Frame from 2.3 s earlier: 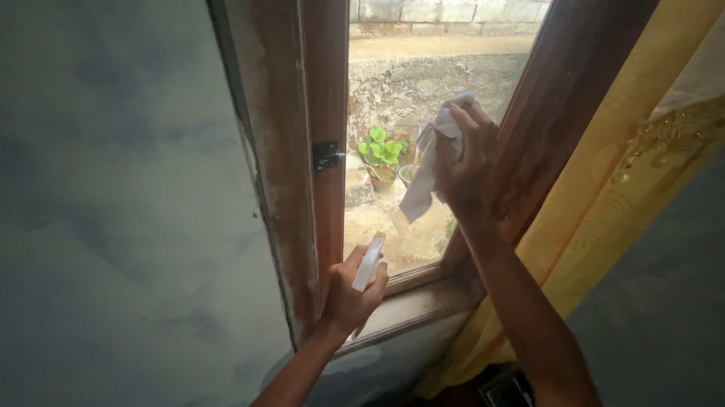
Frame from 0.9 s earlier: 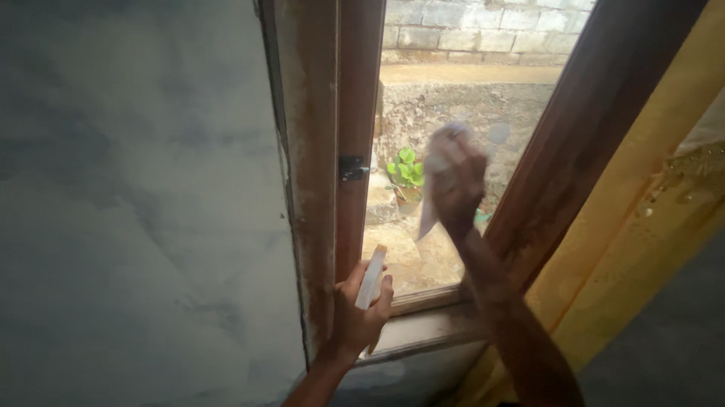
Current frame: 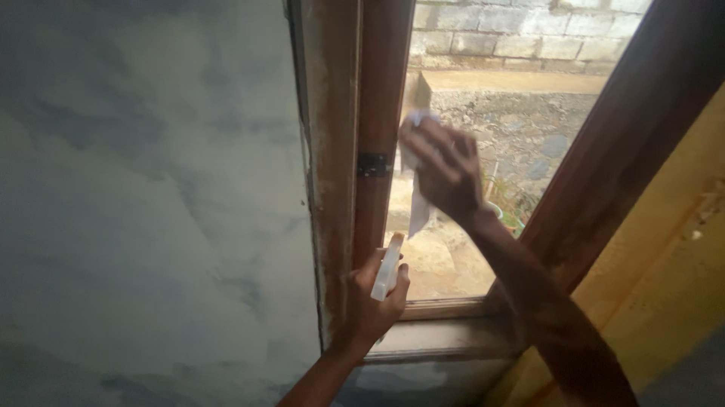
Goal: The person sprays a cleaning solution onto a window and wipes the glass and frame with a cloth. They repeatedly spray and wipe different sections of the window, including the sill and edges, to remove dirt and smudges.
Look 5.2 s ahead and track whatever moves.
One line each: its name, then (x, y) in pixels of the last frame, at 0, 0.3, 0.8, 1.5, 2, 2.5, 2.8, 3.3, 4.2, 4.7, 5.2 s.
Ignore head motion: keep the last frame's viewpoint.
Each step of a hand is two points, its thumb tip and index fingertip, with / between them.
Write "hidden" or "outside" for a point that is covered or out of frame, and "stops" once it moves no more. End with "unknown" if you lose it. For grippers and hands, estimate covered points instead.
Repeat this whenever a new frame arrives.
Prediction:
clear spray bottle with orange nozzle: (384, 286) (379, 286) (381, 284) (407, 242) (442, 138) (433, 140) (424, 153) (408, 168) (403, 205) (396, 209) (415, 213)
white cleaning cloth: (418, 164) (430, 72) (419, 128) (427, 270) (423, 274) (433, 231) (439, 179) (520, 15) (546, 67) (432, 58) (588, 63)
left hand: (404, 266)/(400, 254) (401, 265)/(392, 249) (400, 263)/(394, 242) (424, 222)/(423, 212) (476, 91)/(464, 90) (457, 108)/(454, 94) (451, 118)/(442, 109) (434, 143)/(427, 118) (435, 172)/(427, 151) (428, 180)/(415, 159) (444, 182)/(441, 169)
right hand: (419, 152)/(404, 138) (439, 48)/(423, 16) (413, 110)/(404, 97) (414, 265)/(410, 258) (420, 271)/(410, 261) (426, 229)/(428, 215) (439, 161)/(441, 143) outside (541, 30)/(556, 2) (430, 55)/(425, 22) (621, 2)/outside

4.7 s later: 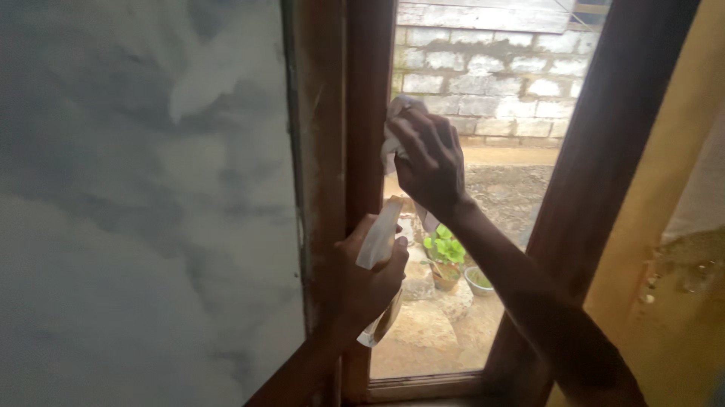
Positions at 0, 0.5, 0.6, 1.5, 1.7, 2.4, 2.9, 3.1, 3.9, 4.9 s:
clear spray bottle with orange nozzle: (379, 269) (397, 272) (393, 270) (407, 290) (427, 295) (461, 317) (449, 315) (455, 317) (455, 347) (505, 308)
white cleaning cloth: (404, 147) (528, 147) (530, 138) (516, 217) (501, 254) (565, 225) (579, 184) (562, 244) (501, 394) (648, 258)
left hand: (404, 243)/(394, 226) (420, 245)/(417, 234) (416, 245)/(413, 233) (428, 267)/(424, 250) (448, 273)/(445, 262) (484, 293)/(482, 277) (471, 292)/(470, 282) (478, 298)/(476, 283) (478, 327)/(473, 321) (531, 290)/(525, 288)
right hand: (403, 144)/(396, 122) (543, 105)/(549, 81) (551, 101)/(558, 79) (519, 216)/(526, 193) (537, 235)/(548, 213) (573, 211)/(587, 186) (596, 159)/(604, 130) (569, 234)/(577, 213) (503, 386)/(503, 374) (676, 236)/(692, 220)

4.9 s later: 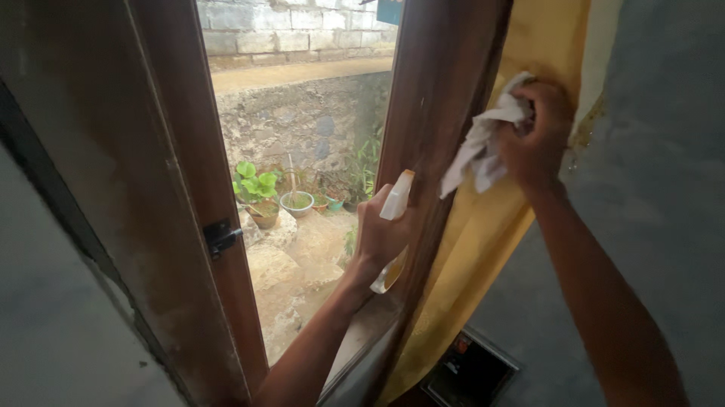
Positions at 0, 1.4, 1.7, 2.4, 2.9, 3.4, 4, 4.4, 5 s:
clear spray bottle with orange nozzle: (391, 232) (358, 304) (348, 341) outside outside outside outside outside outside
white cleaning cloth: (487, 138) (418, 191) (420, 170) (403, 301) (376, 326) (291, 394) (370, 309) (290, 395) (368, 306)
left hand: (408, 204)/(402, 204) (374, 279)/(371, 269) (361, 311)/(360, 303) (334, 373)/(328, 373) outside/(331, 401) outside outside outside outside
right hand: (502, 113)/(516, 94) (417, 187)/(409, 174) (422, 173)/(409, 149) (408, 301)/(395, 285) (374, 310)/(367, 295) outside/(278, 394) (363, 314)/(362, 298) outside/(280, 399) (360, 315)/(359, 295)

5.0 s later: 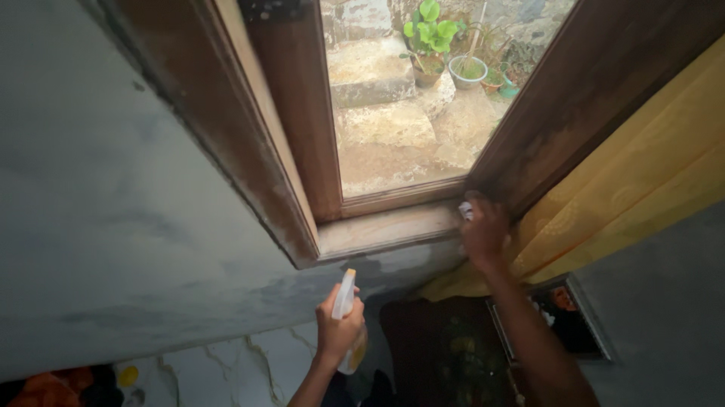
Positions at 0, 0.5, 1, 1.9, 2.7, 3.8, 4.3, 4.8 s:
clear spray bottle with orange nozzle: (347, 321) (329, 314) (337, 311) (338, 301) (323, 322) (330, 313) (342, 311) (351, 310)
white cleaning cloth: (469, 213) (366, 268) (427, 279) (413, 258) (362, 241) (345, 243) (453, 234) (404, 240)
left hand: (358, 297)/(357, 291) (334, 290)/(333, 284) (344, 287)/(344, 281) (347, 274)/(347, 272) (328, 299)/(328, 290) (337, 293)/(337, 284) (351, 290)/(352, 282) (360, 291)/(360, 283)
right hand: (456, 216)/(466, 197) (371, 252)/(363, 235) (432, 249)/(427, 247) (412, 236)/(416, 223) (358, 247)/(350, 224) (357, 261)/(342, 235) (455, 235)/(456, 213) (406, 254)/(402, 229)

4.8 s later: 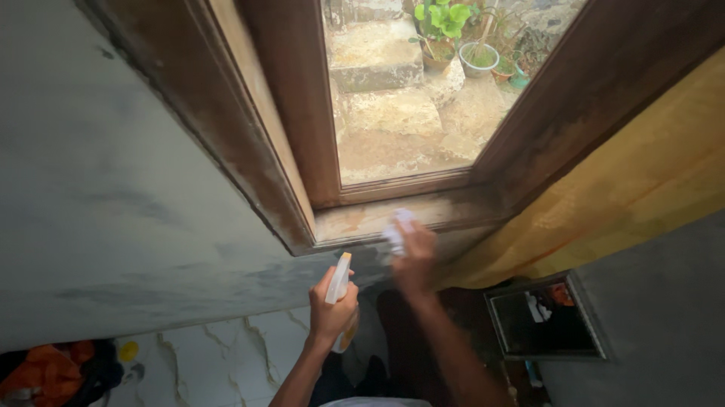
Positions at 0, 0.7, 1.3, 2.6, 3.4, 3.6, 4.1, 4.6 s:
clear spray bottle with orange nozzle: (341, 302) (320, 310) (335, 295) (362, 152) (314, 225) (302, 240) (297, 258) (289, 240)
white cleaning cloth: (399, 232) (386, 246) (431, 247) (486, 183) (495, 83) (438, 44) (480, 8) outside
left hand: (351, 282)/(351, 274) (326, 288)/(326, 280) (345, 271)/(344, 263) (384, 123)/(385, 109) (343, 190)/(344, 171) (329, 216)/(333, 197) (329, 225)/(334, 207) (323, 203)/(329, 187)
right hand: (400, 246)/(397, 221) (388, 256)/(391, 241) (438, 246)/(449, 232) (496, 173)/(522, 165) (506, 39)/(543, 4) (421, 32)/outside outside outside

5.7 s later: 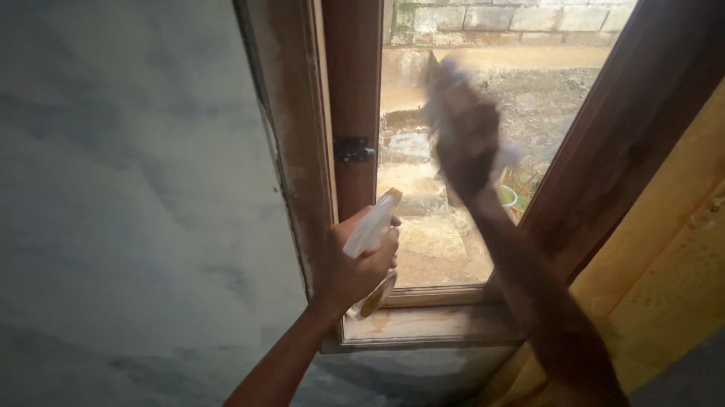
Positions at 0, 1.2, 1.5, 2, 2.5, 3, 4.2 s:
clear spray bottle with orange nozzle: (372, 253) (383, 225) (392, 226) (412, 216) (385, 223) (376, 226) (372, 237)
white cleaning cloth: (455, 113) (433, 99) (424, 163) (569, 112) (500, 57) (411, 91) (445, 61)
left hand: (394, 234)/(398, 224) (403, 197)/(402, 184) (411, 200)/(411, 190) (436, 186)/(434, 175) (413, 192)/(408, 181) (401, 194)/(397, 186) (402, 208)/(398, 196)
right hand: (442, 107)/(436, 90) (418, 97)/(409, 83) (395, 179)/(397, 158) (565, 94)/(589, 68) (487, 48)/(495, 24) (396, 92)/(392, 59) (425, 59)/(423, 37)

